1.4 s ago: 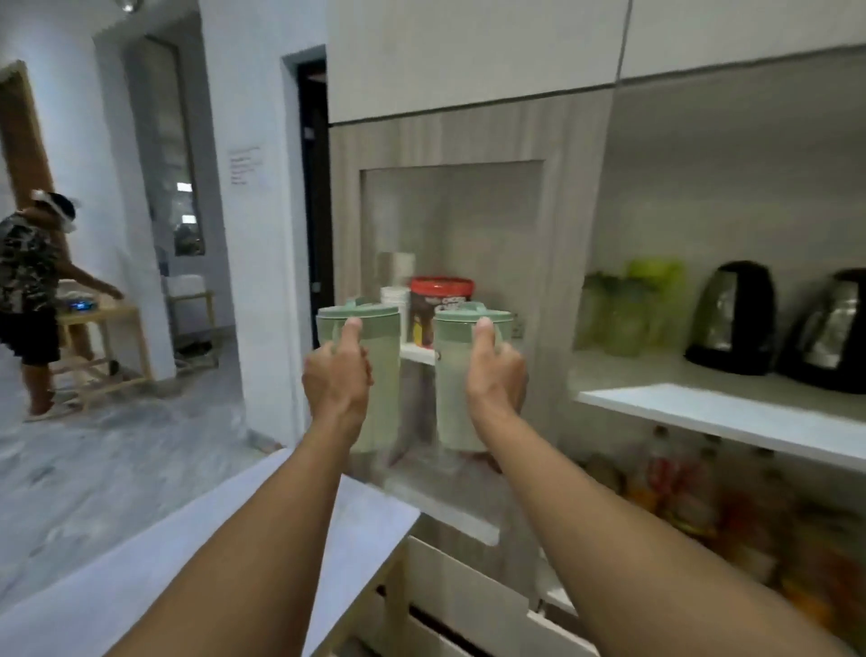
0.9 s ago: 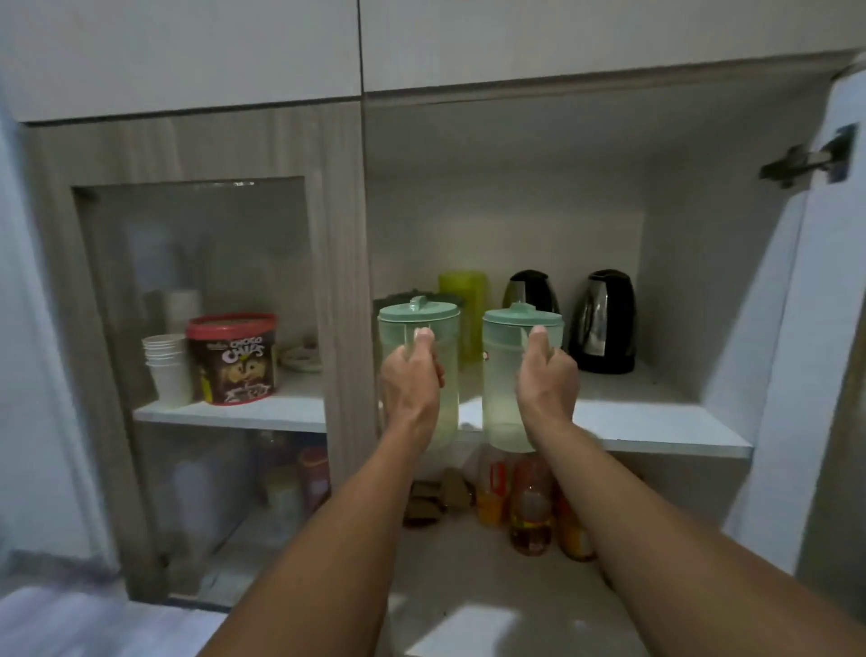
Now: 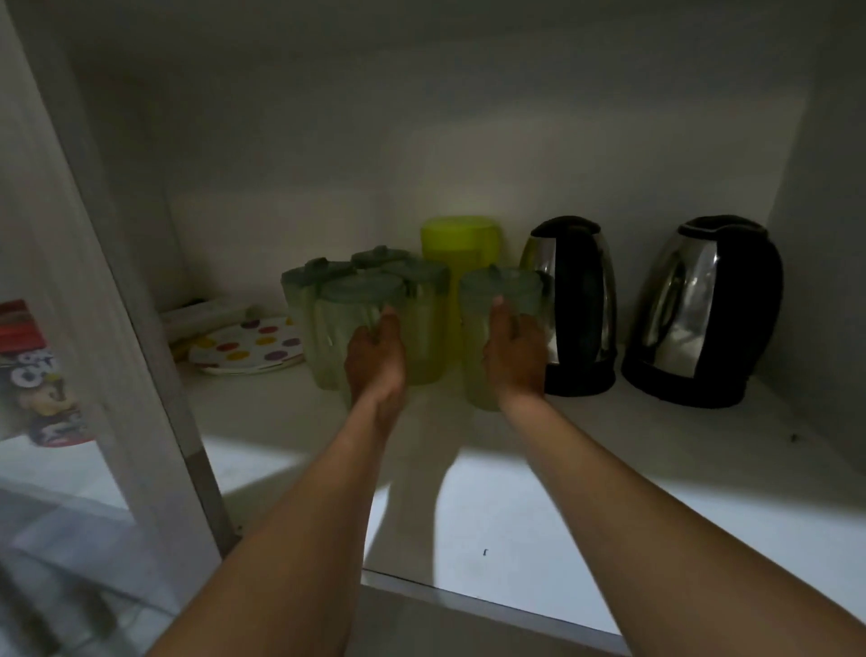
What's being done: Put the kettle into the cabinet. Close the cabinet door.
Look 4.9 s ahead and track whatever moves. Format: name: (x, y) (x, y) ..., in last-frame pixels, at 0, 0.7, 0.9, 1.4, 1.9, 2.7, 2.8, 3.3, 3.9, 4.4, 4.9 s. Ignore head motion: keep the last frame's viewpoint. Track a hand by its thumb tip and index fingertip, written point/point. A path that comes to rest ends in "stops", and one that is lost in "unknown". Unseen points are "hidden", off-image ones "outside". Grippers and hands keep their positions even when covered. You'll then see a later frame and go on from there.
green lidded plastic pitcher: (498, 337) (456, 347) stops
wood-framed glass cabinet door: hidden hidden hidden hidden hidden hidden hidden hidden outside (604, 467) (561, 586)
left hand: (385, 300)/(389, 331) (385, 401)/(366, 426) (388, 487)/(367, 436) unknown
right hand: (500, 300)/(489, 333) (505, 356)/(559, 377) (531, 468)/(599, 482) unknown

